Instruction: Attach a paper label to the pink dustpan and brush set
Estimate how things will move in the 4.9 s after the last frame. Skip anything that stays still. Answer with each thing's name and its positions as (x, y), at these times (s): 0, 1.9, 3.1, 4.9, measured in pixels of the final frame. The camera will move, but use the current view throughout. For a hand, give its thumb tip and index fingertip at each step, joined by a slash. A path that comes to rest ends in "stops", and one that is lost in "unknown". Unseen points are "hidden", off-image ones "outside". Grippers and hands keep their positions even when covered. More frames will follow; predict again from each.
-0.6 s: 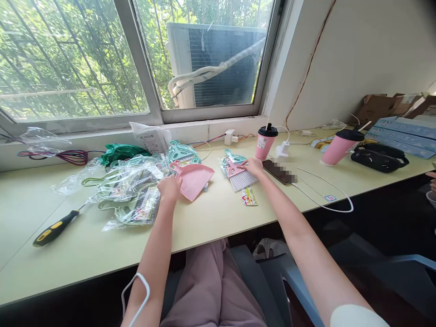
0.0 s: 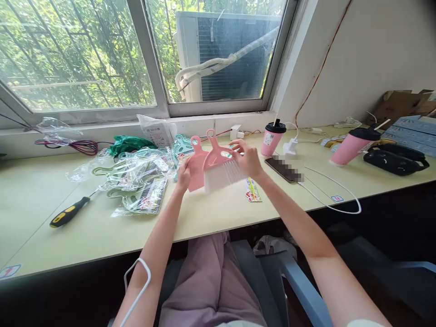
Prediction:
pink dustpan: (197, 166) (210, 172) (202, 163) (204, 164)
pink hand brush: (221, 166) (209, 171) (205, 164) (206, 164)
yellow printed paper label: (253, 190) (253, 190) (240, 203) (213, 173)
right hand: (229, 150)/(228, 148) (217, 161)/(217, 160) (250, 202)/(247, 192) (214, 166)/(218, 172)

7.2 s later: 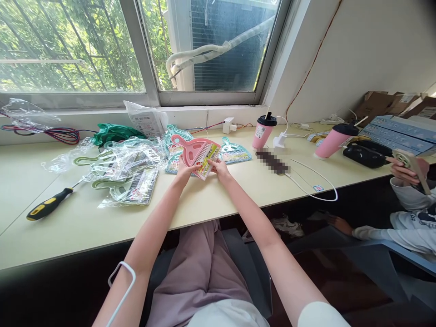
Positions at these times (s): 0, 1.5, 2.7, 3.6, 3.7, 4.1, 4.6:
pink dustpan: (199, 153) (207, 153) (214, 149) (207, 155) (207, 155) (203, 156) (210, 145)
pink hand brush: (201, 153) (207, 153) (214, 149) (207, 155) (207, 155) (203, 156) (211, 146)
yellow printed paper label: (208, 162) (214, 158) (220, 156) (215, 160) (215, 159) (210, 160) (216, 154)
clear plastic bag: (135, 156) (148, 154) (177, 152) (167, 143) (170, 142) (188, 143) (208, 137)
right hand: (205, 159)/(209, 159) (214, 159)/(217, 157) (219, 157)/(221, 155) (214, 160)/(216, 158) (214, 160)/(216, 158) (210, 160)/(212, 158) (215, 154)/(217, 153)

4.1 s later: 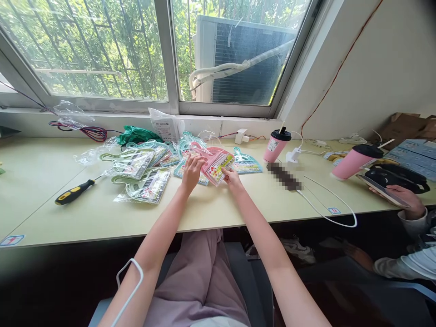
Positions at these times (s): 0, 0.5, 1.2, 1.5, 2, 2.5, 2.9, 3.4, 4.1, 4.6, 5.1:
pink dustpan: (215, 163) (223, 153) (220, 154) (219, 154) (227, 154) (219, 154) (217, 154) (217, 155) (205, 158) (201, 159) (230, 150)
pink hand brush: (215, 163) (223, 154) (220, 154) (219, 154) (227, 155) (219, 155) (217, 155) (219, 155) (206, 158) (203, 159) (230, 151)
yellow printed paper label: (221, 167) (228, 162) (226, 163) (224, 162) (229, 163) (223, 164) (224, 163) (225, 163) (223, 165) (227, 164) (231, 162)
clear plastic bag: (202, 149) (220, 145) (218, 147) (217, 148) (226, 149) (218, 149) (216, 150) (217, 152) (204, 153) (201, 156) (230, 151)
left hand: (203, 163)/(207, 162) (217, 166)/(217, 159) (215, 168)/(205, 155) (215, 166)/(200, 155) (214, 165)/(204, 153) (209, 165)/(210, 168) (211, 165)/(213, 169) (210, 166)/(212, 166) (220, 153)/(224, 155) (224, 155)/(227, 157) (226, 165)/(213, 152)
right hand: (220, 168)/(223, 166) (226, 163)/(228, 161) (225, 163)/(227, 162) (225, 163)/(227, 162) (228, 163)/(231, 162) (222, 165)/(224, 164) (222, 166)/(224, 165) (221, 165)/(224, 164) (216, 166)/(218, 166) (216, 170)/(218, 168) (232, 161)/(234, 160)

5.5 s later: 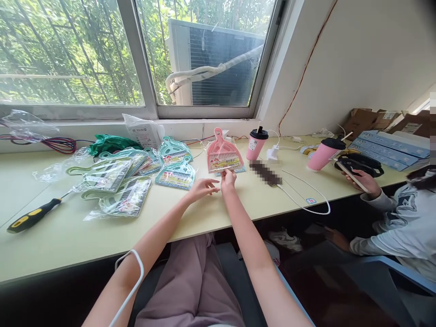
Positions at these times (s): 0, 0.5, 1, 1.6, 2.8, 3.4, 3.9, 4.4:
pink dustpan: (223, 154) (182, 168) (197, 159) (210, 159) (208, 160) (204, 160) (186, 164) (198, 167)
pink hand brush: (223, 154) (183, 169) (198, 160) (211, 160) (208, 161) (205, 161) (187, 164) (198, 167)
yellow printed paper label: (225, 163) (193, 177) (203, 168) (215, 167) (212, 168) (209, 168) (192, 168) (201, 174)
clear plastic bag: (223, 155) (183, 170) (198, 161) (211, 162) (208, 165) (205, 164) (187, 169) (199, 173)
left hand: (218, 189)/(218, 185) (191, 161)/(205, 168) (210, 173)/(208, 167) (205, 171)/(201, 163) (202, 172)/(198, 169) (200, 173)/(195, 168) (180, 174)/(177, 171) unknown
right hand: (224, 166)/(227, 163) (194, 175)/(195, 172) (202, 171)/(204, 170) (213, 167)/(215, 166) (211, 170)/(214, 168) (210, 169)/(211, 168) (219, 170)/(212, 163) (220, 176)/(218, 179)

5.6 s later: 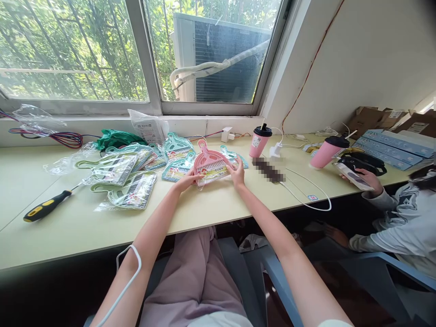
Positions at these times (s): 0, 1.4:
left hand: (205, 177)/(205, 165) (200, 164)/(199, 169)

